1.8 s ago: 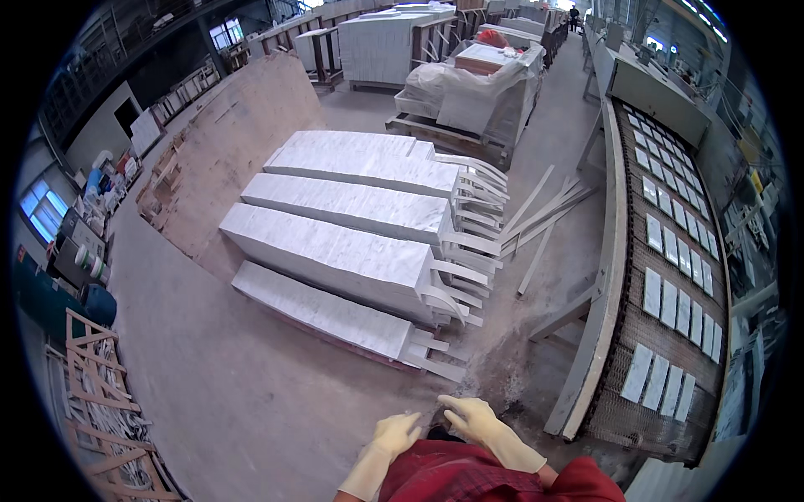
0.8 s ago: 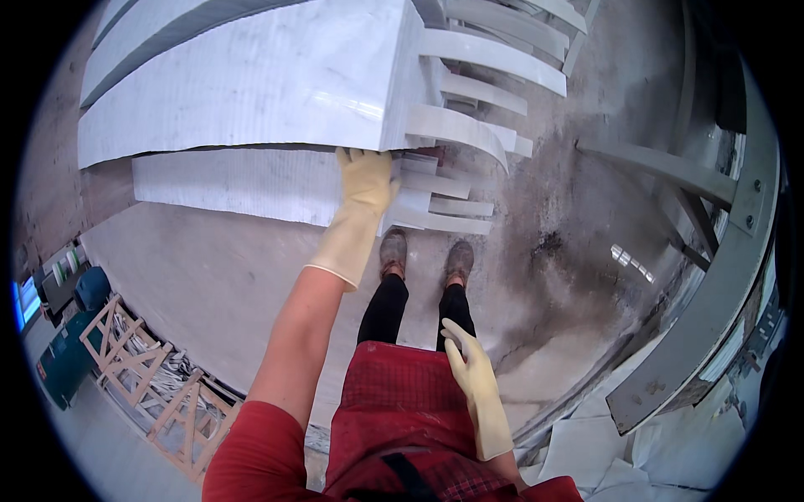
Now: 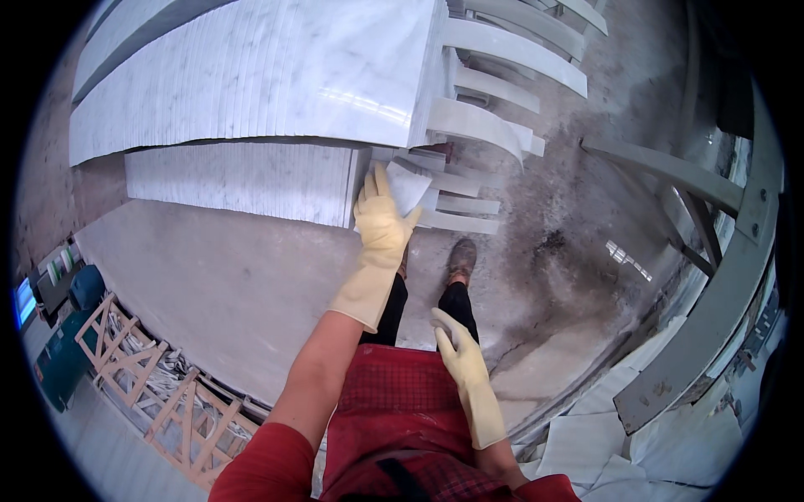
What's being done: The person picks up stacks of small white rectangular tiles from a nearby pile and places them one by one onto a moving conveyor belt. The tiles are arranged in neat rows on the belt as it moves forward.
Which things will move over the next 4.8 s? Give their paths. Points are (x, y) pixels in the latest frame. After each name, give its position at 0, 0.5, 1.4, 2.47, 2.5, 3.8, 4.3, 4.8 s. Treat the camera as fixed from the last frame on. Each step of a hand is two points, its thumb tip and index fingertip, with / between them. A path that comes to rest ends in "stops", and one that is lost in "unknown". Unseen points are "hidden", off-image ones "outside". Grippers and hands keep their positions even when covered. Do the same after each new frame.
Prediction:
stack of white marble tiles: (402, 191) (402, 207) outside outside outside (691, 477) (704, 462) (699, 461)
left hand: (415, 206)/(381, 163) (416, 220)/(368, 178) (447, 484)/(468, 411) outside/(460, 496) outside/(461, 497) (670, 488)/(674, 444) (690, 468)/(693, 423) (680, 469)/(686, 422)
right hand: (439, 331)/(438, 312) (441, 271)/(444, 250) (497, 495)/(478, 450) outside outside (762, 319)/(752, 313) (760, 313)/(751, 307) (757, 313)/(749, 309)

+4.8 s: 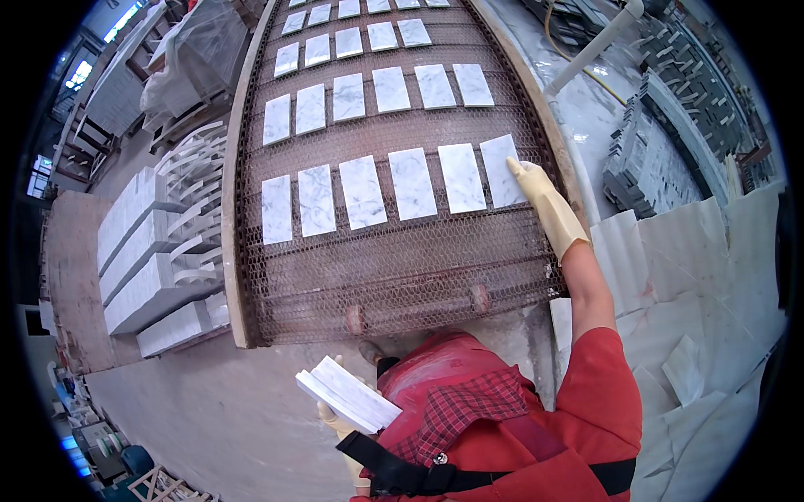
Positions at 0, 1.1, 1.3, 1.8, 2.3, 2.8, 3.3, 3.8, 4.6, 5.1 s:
stack of white marble tiles: (348, 397) (378, 363) (364, 372) (338, 399) (321, 396) (330, 399) (354, 397) (371, 396) (379, 387) (421, 350)
white marble tile: hidden hidden (383, 344) (312, 321) (294, 321) (296, 314) stops
white marble tile: hidden hidden hidden hidden hidden hidden (343, 317) (376, 309) (379, 301) (379, 301)
white marble tile: hidden hidden hidden hidden hidden hidden (356, 309) (390, 300) (426, 296) (426, 296)
left hand: (313, 404)/(335, 359) (358, 365)/(380, 339) (341, 372)/(361, 347) (314, 401)/(328, 379) (299, 396)/(316, 377) (309, 398)/(327, 379) (333, 399)/(351, 378) (352, 396)/(369, 376) (363, 386)/(379, 365) (384, 342)/(375, 320)
right hand: (507, 162)/(509, 170) (389, 363)/(388, 349) (386, 348)/(385, 334) (310, 317)/(318, 315) (303, 317)/(314, 310) (337, 317)/(348, 307) (345, 309)/(351, 308) (381, 297)/(384, 296) (451, 282)/(452, 277) (426, 358)/(417, 351)

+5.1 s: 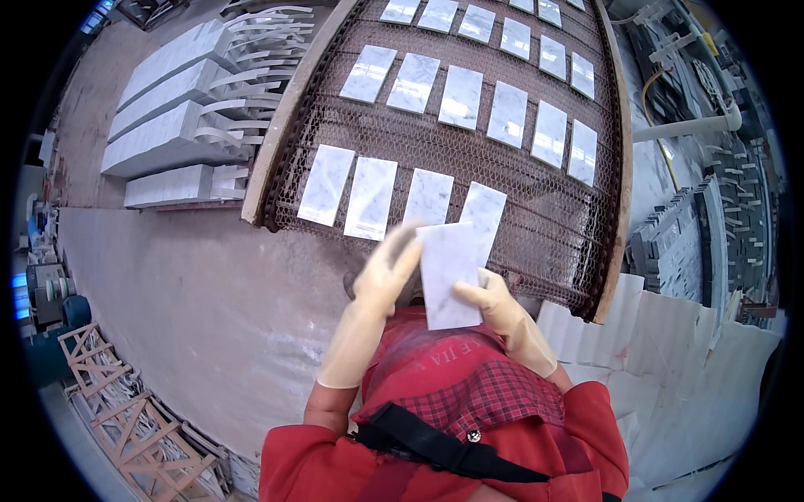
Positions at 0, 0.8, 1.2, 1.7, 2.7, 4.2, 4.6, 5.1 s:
stack of white marble tiles: (450, 276) (525, 242) (519, 240) hidden hidden hidden hidden hidden
white marble tile: hidden hidden hidden (543, 242) (562, 249) (547, 253) stops
left hand: (419, 245)/(412, 224) (384, 213)/(376, 183) (437, 233)/(431, 201) (438, 225)/(444, 198) (432, 291)/(432, 264) (381, 303)/(379, 296) (321, 303)/(318, 309) (254, 324)/(257, 316)
right hand: (454, 285)/(443, 277) (523, 243)/(520, 244) (520, 242)/(519, 246) (545, 237)/(533, 246) (543, 250)/(569, 233) (514, 220)/(525, 198) (294, 278)/(275, 261) (222, 301)/(208, 292)

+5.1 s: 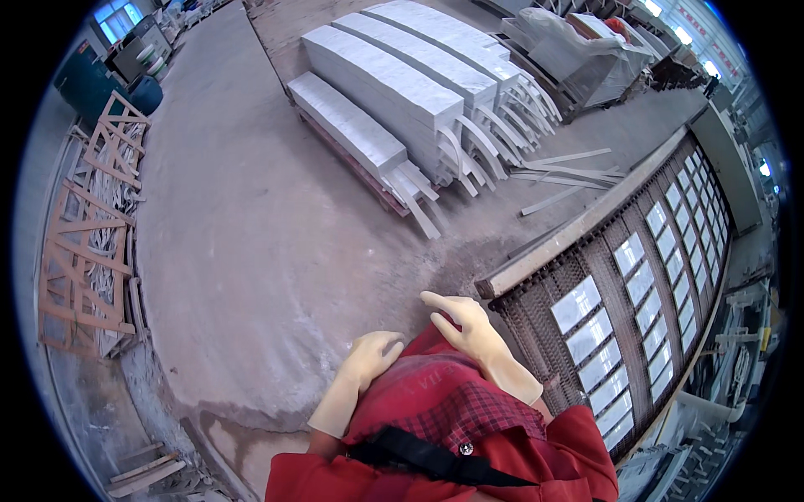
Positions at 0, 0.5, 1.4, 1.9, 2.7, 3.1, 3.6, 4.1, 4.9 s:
stack of white marble tiles: hidden (394, 125) (400, 124) (397, 129) (405, 127) (408, 130) (409, 114) (415, 83) (417, 271)
left hand: (400, 345)/(399, 337) (397, 260)/(397, 250) (397, 163)/(399, 143) (404, 165)/(405, 159) (394, 174)/(393, 148) (395, 172)/(384, 157) (385, 168)/(392, 181) (390, 161)/(403, 170) (358, 292)/(391, 283)
right hand: (436, 316)/(427, 294) (426, 246)/(421, 232) (419, 223)/(420, 224) (393, 223)/(394, 228) (397, 225)/(397, 228) (402, 220)/(402, 224) (403, 193)/(383, 206) (417, 183)/(414, 194) (397, 297)/(401, 288)

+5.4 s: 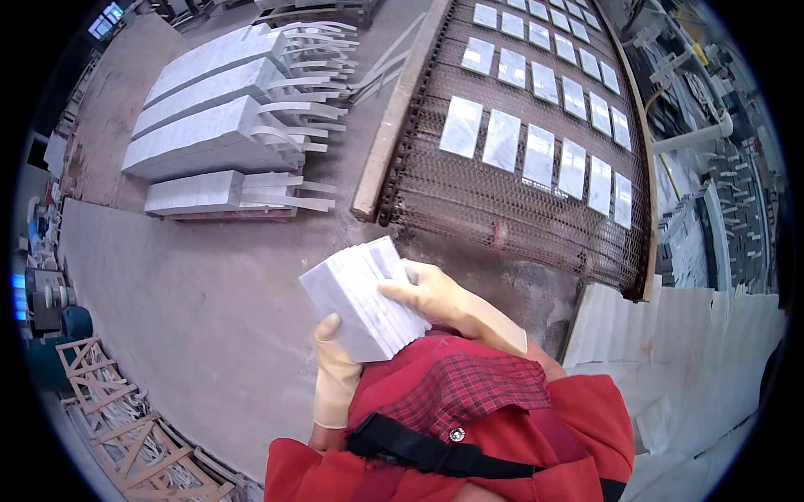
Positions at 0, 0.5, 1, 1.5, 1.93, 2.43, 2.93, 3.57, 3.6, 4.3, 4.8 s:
stack of white marble tiles: (363, 301) (391, 314) (333, 337) (334, 340) (344, 343) (336, 345) (332, 351) (335, 348) (336, 347) (345, 337) (354, 324)
white marble tile: hidden (452, 278) (437, 224) (439, 223) (436, 224) (438, 221) (439, 218) (446, 214) stops
left hand: (332, 317)/(363, 278) (367, 324)/(386, 294) (298, 346)/(328, 293) (301, 348)/(343, 310) (316, 357)/(344, 315) (306, 360)/(335, 316) (301, 370)/(324, 322) (307, 359)/(325, 307) (309, 358)/(327, 306) (316, 346)/(336, 296) (325, 334)/(346, 285)
right hand: (378, 286)/(373, 280) (459, 263)/(451, 264) (436, 213)/(448, 215) (441, 210)/(456, 211) (440, 206)/(453, 208) (442, 206)/(454, 206) (449, 200)/(451, 202) (487, 207)/(488, 211) (491, 208)/(492, 212) (496, 211)/(494, 220) (522, 210)/(516, 218)

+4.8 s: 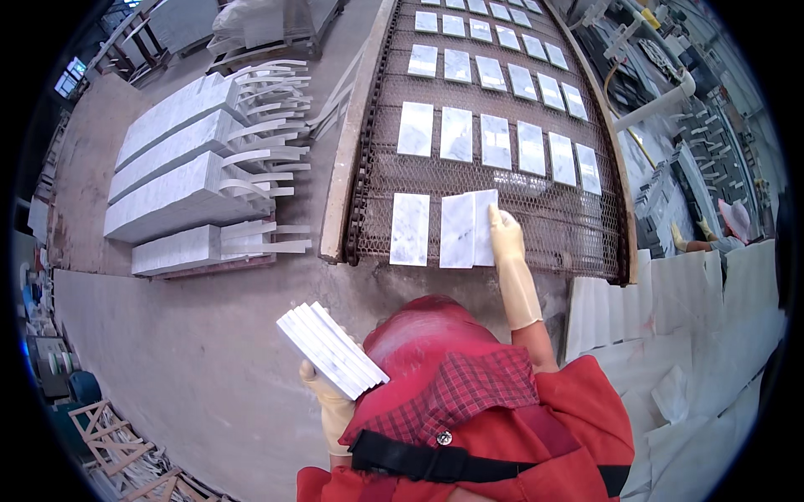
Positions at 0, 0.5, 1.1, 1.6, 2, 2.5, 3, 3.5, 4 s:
stack of white marble tiles: (332, 350) (330, 339) (330, 318) (379, 325) (449, 318) (471, 336) (434, 363) (441, 356) (441, 355)
white marble tile: (486, 227) (503, 231) stops
white marble tile: hidden hidden hidden hidden hidden (528, 319) (553, 249) (545, 230) (546, 232)
white marble tile: hidden hidden hidden hidden hidden hidden (550, 248) (542, 231) (562, 233)
white marble tile: hidden hidden hidden hidden hidden hidden (560, 250) (554, 233) (575, 234)
left hand: (302, 364)/(319, 313) (294, 349)/(321, 303) (300, 329)/(343, 281) (357, 326)/(386, 308) (424, 309)/(440, 295) (450, 333)/(460, 312) (418, 361)/(424, 342) (425, 355)/(434, 340) (427, 354)/(435, 337)
right hand: (490, 205)/(487, 216) (515, 213)/(512, 224) (353, 332)/(358, 305) (390, 326)/(385, 316) (464, 323)/(458, 311) (514, 315)/(502, 312) (547, 239)/(539, 243) (542, 220)/(534, 226) (568, 223)/(561, 230)

